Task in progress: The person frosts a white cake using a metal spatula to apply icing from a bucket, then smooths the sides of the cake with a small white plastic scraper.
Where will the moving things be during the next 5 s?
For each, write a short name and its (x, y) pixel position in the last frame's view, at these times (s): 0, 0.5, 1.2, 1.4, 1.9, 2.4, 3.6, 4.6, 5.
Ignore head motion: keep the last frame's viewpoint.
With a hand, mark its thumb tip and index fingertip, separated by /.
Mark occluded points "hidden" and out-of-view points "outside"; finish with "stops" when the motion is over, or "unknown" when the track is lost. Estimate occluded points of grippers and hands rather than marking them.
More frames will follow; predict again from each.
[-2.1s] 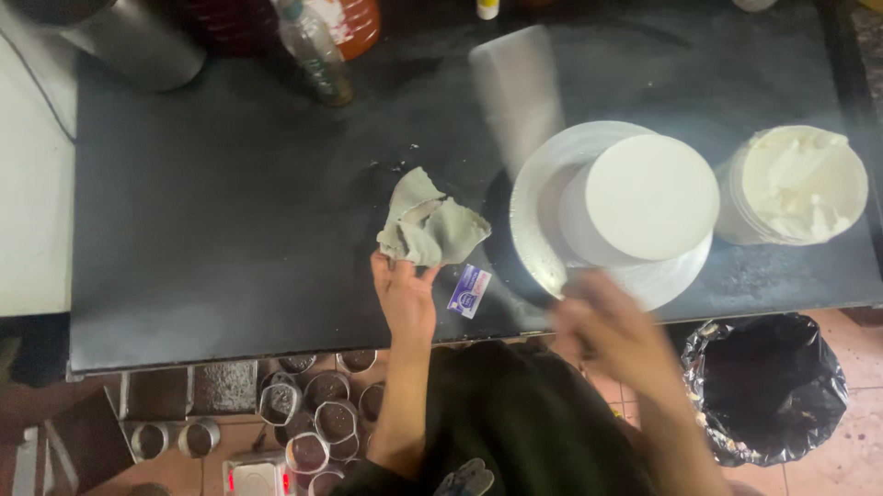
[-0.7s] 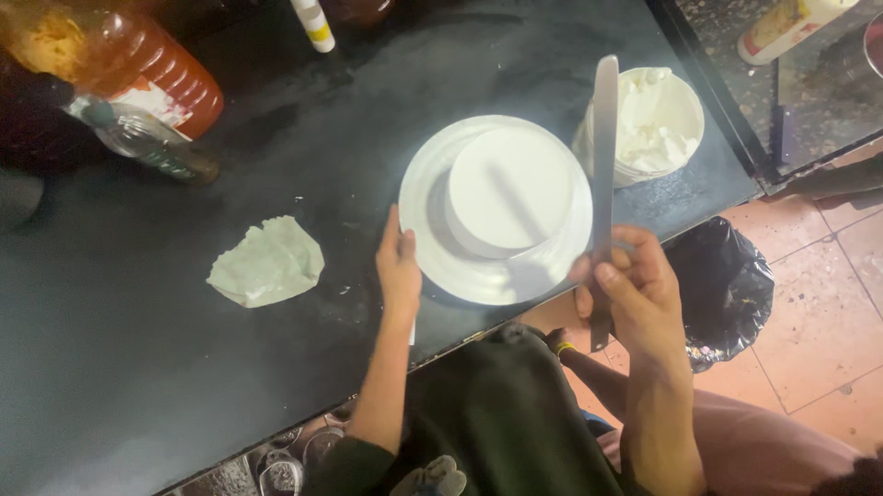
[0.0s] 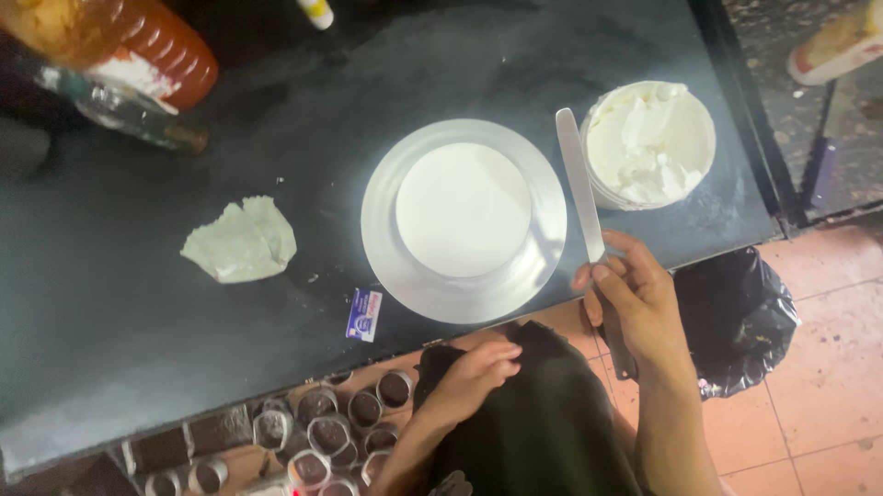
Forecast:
long metal icing spatula: (593, 245) (564, 264) (550, 260) (549, 258) (546, 258) (544, 258) (638, 209) (658, 273) (593, 244)
round white frosted cake: (464, 211) (428, 213) (432, 214) (434, 215) (434, 217) (433, 217) (435, 212) (423, 233) (429, 235)
round silver cake turntable: (464, 222) (433, 214) (439, 204) (441, 206) (441, 206) (439, 203) (449, 203) (445, 228) (440, 237)
left hand: (511, 363)/(522, 348) (563, 331)/(570, 281) (567, 326)/(569, 273) (568, 325)/(570, 279) (568, 322)/(571, 279) (564, 320)/(567, 275) (558, 340)/(574, 313) (475, 330)/(487, 318) (345, 297)/(356, 290)
right hand: (597, 267)/(589, 237) (571, 289)/(562, 246) (565, 287)/(553, 236) (563, 281)/(551, 230) (561, 281)/(547, 233) (560, 281)/(546, 233) (640, 246)/(645, 201) (667, 324)/(666, 288) (605, 269)/(599, 227)

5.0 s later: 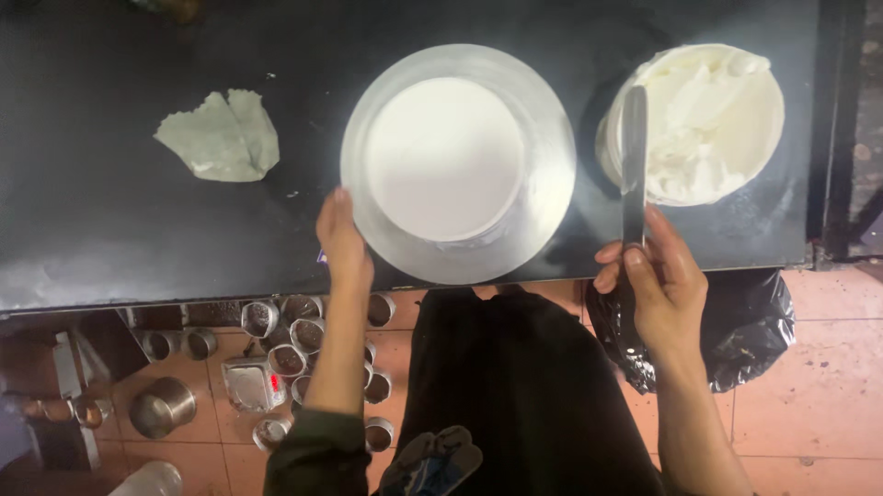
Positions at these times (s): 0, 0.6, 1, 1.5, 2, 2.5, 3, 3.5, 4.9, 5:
long metal icing spatula: (633, 220) (603, 232) (563, 221) (555, 216) (554, 215) (551, 219) (544, 219) (539, 218) (682, 188) (684, 164)
round white frosted cake: (446, 160) (443, 155) (442, 139) (443, 143) (447, 145) (444, 147) (449, 144) (455, 142) (477, 145) (465, 147)
round silver cake turntable: (458, 164) (449, 152) (454, 127) (458, 128) (459, 128) (457, 129) (456, 127) (458, 127) (479, 141) (472, 144)
left hand: (342, 197)/(356, 191) (529, 292)/(552, 281) (571, 284)/(601, 243) (561, 283)/(587, 241) (560, 285)/(588, 241) (557, 288)/(583, 243) (554, 289)/(580, 242) (553, 287)/(578, 244) (557, 309)/(584, 290) (562, 307)/(583, 287)
right hand: (635, 253)/(649, 202) (615, 265)/(617, 217) (579, 265)/(574, 216) (568, 257)/(564, 205) (569, 259)/(559, 205) (567, 256)/(557, 209) (566, 260)/(551, 206) (562, 256)/(545, 208) (664, 225)/(681, 186) (658, 215)/(685, 178)

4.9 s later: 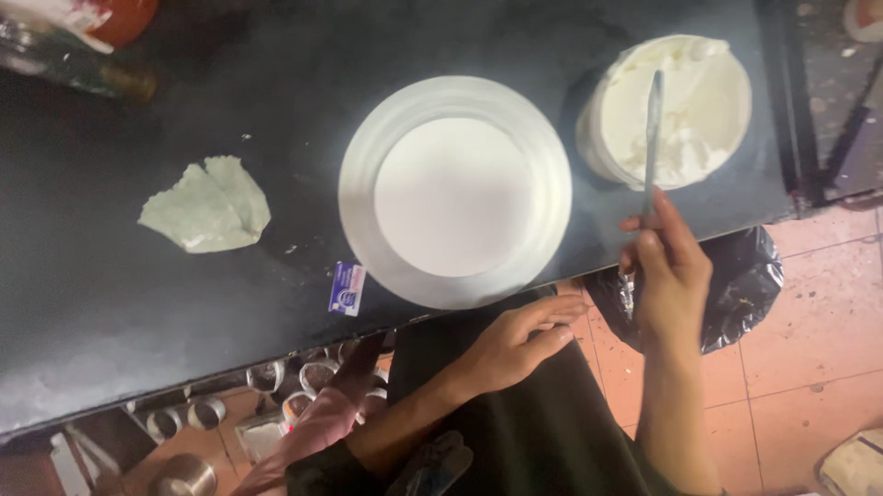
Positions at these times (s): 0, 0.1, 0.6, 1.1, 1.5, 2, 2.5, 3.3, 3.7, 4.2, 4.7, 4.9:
long metal icing spatula: (648, 200) (644, 175) (638, 282) (632, 236) (595, 259) (602, 304) (583, 342) (588, 345) stops
round white frosted cake: (454, 196) (442, 198) (429, 206) (411, 204) (410, 182) (428, 218) (424, 216) (428, 215) (426, 217) stops
round silver cake turntable: (455, 192) (448, 194) (448, 203) (432, 206) (431, 188) (454, 218) stops
left hand: (565, 335)/(583, 309) (568, 330)/(581, 304) (489, 306)/(503, 289) (392, 304)/(398, 288) (321, 221)/(327, 209) (594, 362)/(599, 331) (631, 394)/(651, 379) (624, 394)/(652, 378) (628, 391)/(653, 377) (629, 394)/(653, 379) stops
right hand: (642, 237)/(647, 197) (633, 224)/(648, 187) (632, 312)/(643, 284) (634, 266)/(634, 225) (595, 260)/(587, 224) (594, 270)/(582, 222) (570, 318)/(543, 256) (573, 322)/(538, 265) stops

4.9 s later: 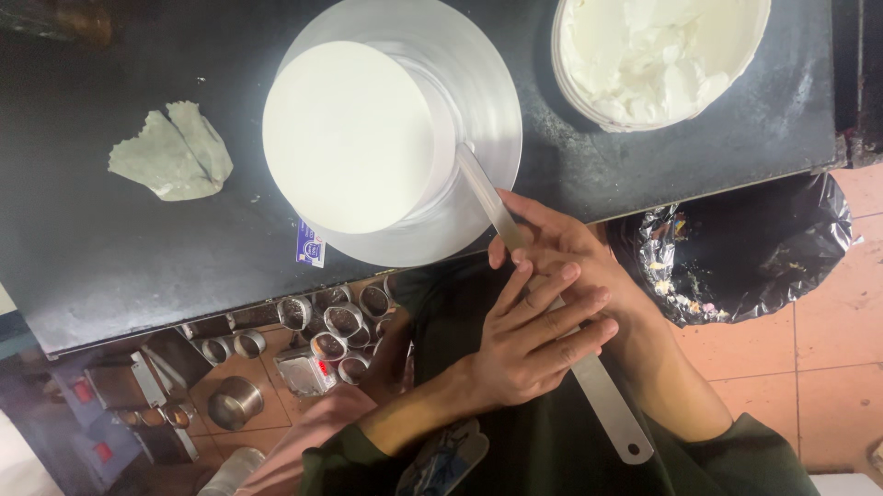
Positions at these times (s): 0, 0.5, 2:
long metal icing spatula: (541, 284) (650, 183) (519, 199)
round white frosted cake: (355, 136) (359, 142) (387, 113)
left hand: (591, 341)/(612, 324) (554, 309)/(556, 264) (464, 270)/(463, 234)
right hand: (514, 254)/(495, 196) (643, 199)/(653, 151) (514, 201)/(504, 148)

